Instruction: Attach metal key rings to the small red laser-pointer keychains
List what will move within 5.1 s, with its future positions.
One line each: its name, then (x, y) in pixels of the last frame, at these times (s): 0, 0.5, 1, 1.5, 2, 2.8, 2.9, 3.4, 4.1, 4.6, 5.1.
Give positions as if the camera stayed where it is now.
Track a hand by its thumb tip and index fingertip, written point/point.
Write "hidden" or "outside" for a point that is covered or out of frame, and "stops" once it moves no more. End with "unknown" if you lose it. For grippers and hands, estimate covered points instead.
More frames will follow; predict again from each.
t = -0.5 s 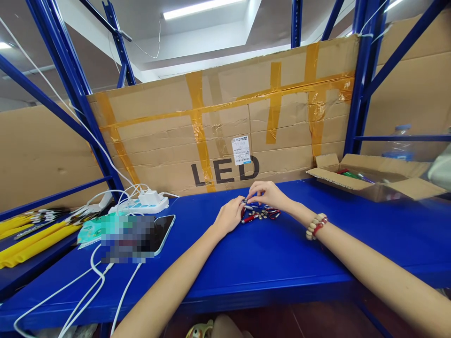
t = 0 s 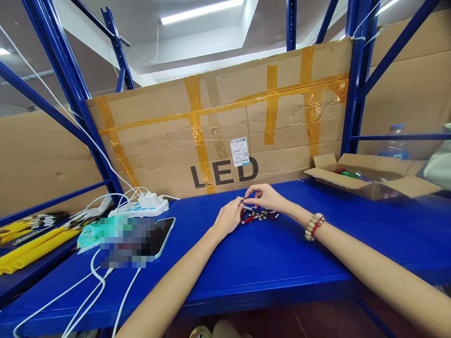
right hand: (244, 201)/(245, 200) (244, 200)/(246, 199) (246, 200)/(247, 199) (249, 207)/(252, 208) (245, 207)/(250, 209) (245, 198)/(244, 196) (245, 200)/(245, 198) (245, 204)/(247, 202) (244, 202)/(244, 204) (245, 203)/(248, 204) (248, 206)/(250, 207)

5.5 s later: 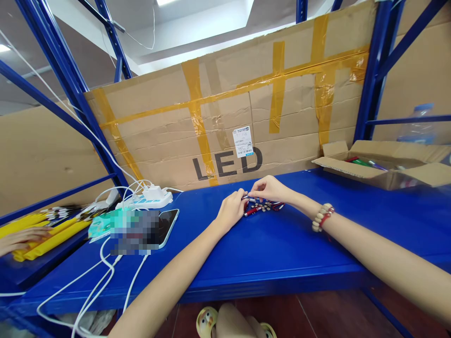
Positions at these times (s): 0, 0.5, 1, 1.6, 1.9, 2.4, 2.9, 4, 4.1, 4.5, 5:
right hand: (248, 195)/(252, 199) (246, 193)/(255, 201) (246, 193)/(246, 190) (250, 196)/(253, 196) (247, 196)/(250, 197) (246, 199)/(254, 202) (245, 199)/(252, 201) (247, 192)/(250, 198) stops

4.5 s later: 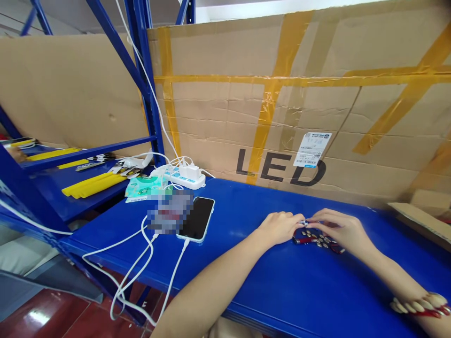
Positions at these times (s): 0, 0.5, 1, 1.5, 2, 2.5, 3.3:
left hand: (302, 225)/(302, 223) (299, 221)/(300, 221) (302, 222)/(300, 222) (304, 225)/(304, 226) (302, 221)/(300, 224) (302, 219)/(304, 220) (295, 211)/(294, 212)
right hand: (309, 223)/(307, 224) (309, 221)/(306, 222) (309, 221)/(308, 223) (313, 222)/(310, 230) (307, 218)/(314, 235) (312, 212)/(310, 227) (318, 226)/(318, 227)

